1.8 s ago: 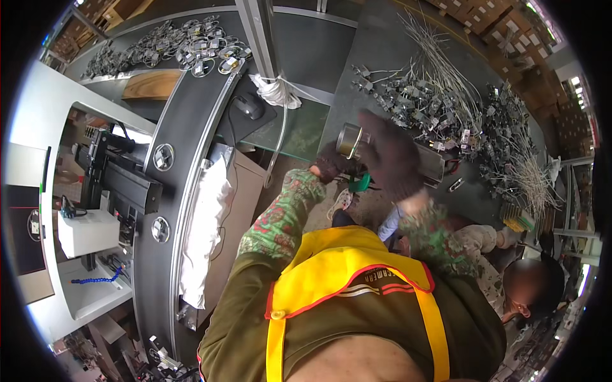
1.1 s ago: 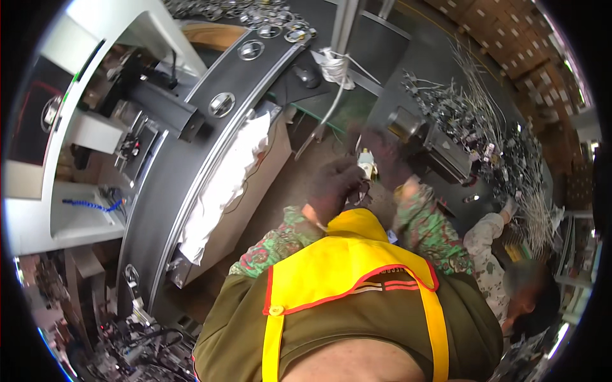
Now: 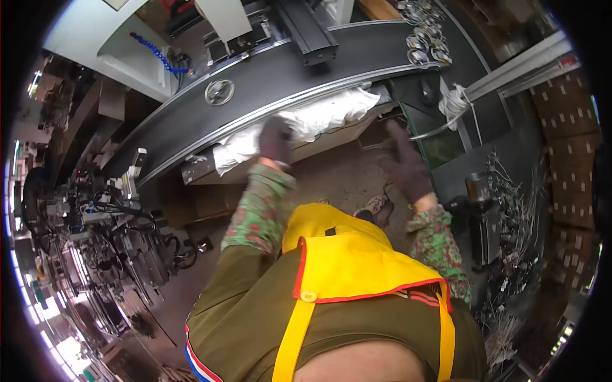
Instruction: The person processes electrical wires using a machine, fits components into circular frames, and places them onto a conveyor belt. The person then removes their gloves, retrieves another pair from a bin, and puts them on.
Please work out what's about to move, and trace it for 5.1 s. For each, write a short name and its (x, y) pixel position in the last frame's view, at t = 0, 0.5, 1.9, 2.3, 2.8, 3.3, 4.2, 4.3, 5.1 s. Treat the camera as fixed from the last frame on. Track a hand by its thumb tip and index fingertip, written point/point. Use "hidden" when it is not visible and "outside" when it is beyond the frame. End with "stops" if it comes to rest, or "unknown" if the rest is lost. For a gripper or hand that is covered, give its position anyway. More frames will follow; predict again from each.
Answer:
thermostat with capillary wire: (277, 134) (214, 97) (414, 44) stops
thermostat with capillary wire: hidden hidden (409, 191) (346, 202) (309, 200) (349, 202) (426, 190) (431, 188) (417, 166)
left hand: (294, 128)/(297, 124) (234, 86)/(228, 78) (447, 199)/(450, 197) (353, 211)/(349, 205) (309, 204)/(305, 198) (355, 206)/(353, 199) (443, 208)/(453, 203) (439, 194)/(446, 197) (435, 158)/(440, 147)
right hand: (391, 161)/(399, 131) (487, 185)/(497, 174) (494, 184)/(480, 176) (425, 197)/(418, 196) (464, 191)/(455, 190) (450, 193)/(437, 196) (448, 171)/(468, 145) (453, 167)/(473, 144) (443, 166)/(444, 137)

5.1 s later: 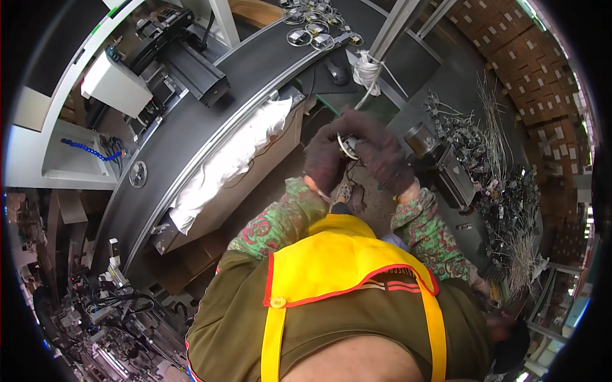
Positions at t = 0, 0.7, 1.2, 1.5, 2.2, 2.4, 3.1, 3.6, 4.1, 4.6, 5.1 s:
thermostat with capillary wire: (350, 147) (360, 144) (331, 147) (298, 143) (166, 175) stops
thermostat with coiled wire: (138, 174) (138, 174) (138, 174) (138, 174) (138, 174) (248, 36) hidden hidden hidden hidden hidden
pile of coiled thermostats: (318, 19) (318, 19) (318, 19) (318, 19) (318, 19) (318, 19) (319, 1) outside stops
left hand: (354, 136)/(355, 121) (351, 128)/(349, 125) (310, 126)/(317, 119) (275, 143)/(276, 128) (260, 117)/(235, 93) (268, 68)/(235, 57) (322, 17)/outside (330, 4)/outside (322, 122)/(323, 120) (335, 152)/(332, 150) (423, 102)/(429, 86)
right hand: (360, 141)/(349, 113) (366, 134)/(372, 109) (323, 137)/(314, 122) (289, 127)/(282, 131) (373, 50)/(376, 45) (348, 57)/(340, 40) (350, 40)/(340, 30) (348, 34)/(342, 27) (391, 98)/(389, 94) (438, 112)/(438, 107) (429, 108)/(423, 102)

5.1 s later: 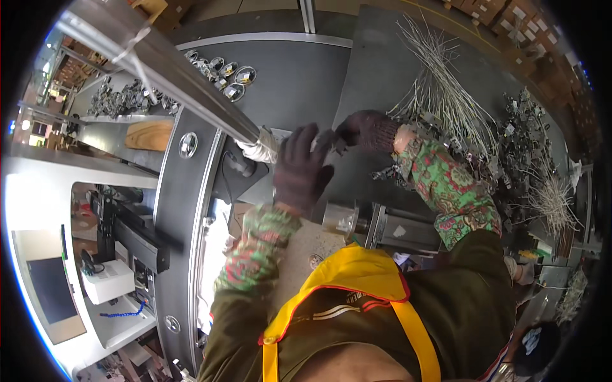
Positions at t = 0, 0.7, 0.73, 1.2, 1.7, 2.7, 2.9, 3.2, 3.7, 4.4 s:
thermostat with capillary wire: (338, 143) (244, 357) (245, 365) (263, 344) (287, 315) (240, 372) (258, 349) (242, 352) (211, 349) (166, 365)
left hand: (325, 160)/(318, 138) (278, 289)/(281, 265) (278, 296)/(287, 273) (290, 309)/(289, 306) (310, 283)/(308, 276) (293, 297)/(303, 282) (302, 287)/(306, 275) (288, 279)/(270, 263) (241, 280)/(235, 267) (203, 254)/(194, 252)
right hand: (349, 140)/(340, 135) (306, 224)/(290, 223) (301, 232)/(286, 229) (315, 245)/(314, 238) (322, 243)/(325, 243) (271, 274)/(252, 252) (294, 278)/(282, 259) (289, 275)/(271, 260) (260, 287)/(240, 266) (276, 270)/(263, 251)

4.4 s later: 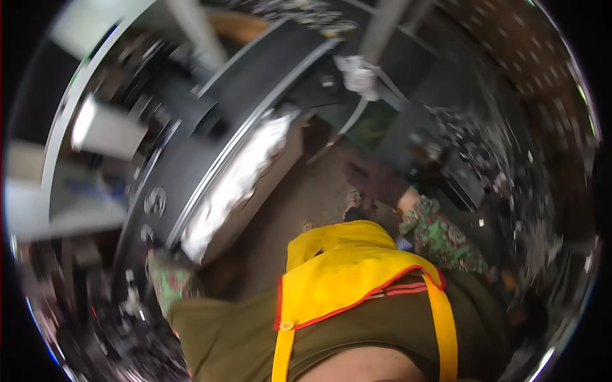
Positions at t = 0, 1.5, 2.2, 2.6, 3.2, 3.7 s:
thermostat with capillary wire: (146, 235) (205, 164) stops
thermostat with capillary wire: hidden (464, 141) (318, 234) (310, 244) (423, 170) (429, 170)
left hand: (257, 135)/(249, 128) (411, 156)/(434, 145) (305, 234)/(301, 232) (290, 247)/(293, 242) (411, 168)/(410, 165) (403, 166)/(411, 151)
right hand: (358, 172)/(351, 150) (459, 120)/(447, 124) (407, 179)/(399, 177) (418, 164)/(406, 163) (420, 194)/(422, 184) (396, 152)/(398, 118)

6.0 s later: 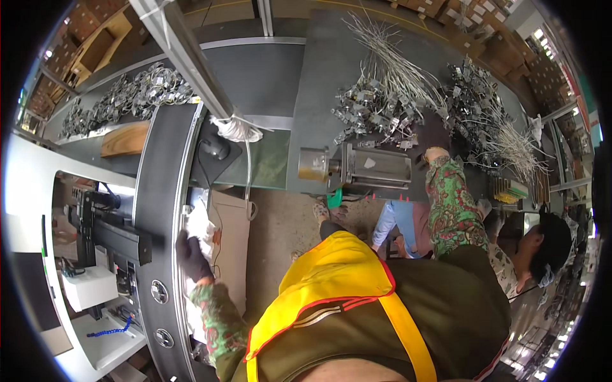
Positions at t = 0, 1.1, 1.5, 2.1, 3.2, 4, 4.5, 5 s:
thermostat with capillary wire: hidden (282, 293) (257, 316) (283, 275) (245, 306) (212, 300) (187, 335) (157, 315)
left hand: (190, 238)/(185, 232) (312, 267)/(316, 254) (272, 287)/(269, 284) (300, 264)/(294, 261) (284, 243)/(287, 226) (259, 240)/(249, 226) (227, 263)/(221, 246) (157, 311)/(156, 309)
right hand: (418, 125)/(427, 108) (306, 204)/(294, 211) (311, 190)/(300, 189) (306, 203)/(304, 208) (263, 220)/(250, 189) (268, 238)/(244, 221) (241, 264)/(216, 251) (257, 242)/(238, 224)

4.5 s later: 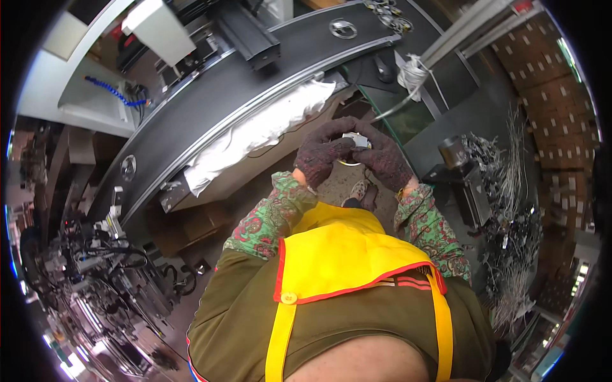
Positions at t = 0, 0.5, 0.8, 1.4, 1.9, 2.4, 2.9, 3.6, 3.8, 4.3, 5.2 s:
thermostat with capillary wire: (354, 147) (186, 121) (211, 107) (339, 62) (339, 62) (339, 62) (339, 62) (339, 62) (339, 62) hidden hidden
thermostat with capillary wire: hidden hidden hidden (491, 147) (421, 176) (302, 207) (333, 201) (425, 148) (423, 154) (416, 186) (332, 129)
left hand: (350, 143)/(354, 128) (177, 122)/(176, 121) (242, 85)/(238, 75) (499, 158)/(496, 150) (430, 166)/(435, 160) (293, 207)/(289, 204) (317, 209)/(313, 192) (421, 172)/(428, 164) (418, 196)/(427, 189) (407, 190)/(418, 172) (314, 122)/(315, 109)
right hand: (356, 155)/(346, 125) (366, 156)/(366, 130) (484, 153)/(493, 143) (475, 153)/(487, 140) (475, 162)/(463, 148) (436, 168)/(428, 161) (429, 163)/(419, 162) (431, 140)/(448, 111) (417, 156)/(433, 119) (407, 179)/(403, 160) (340, 144)/(333, 131)

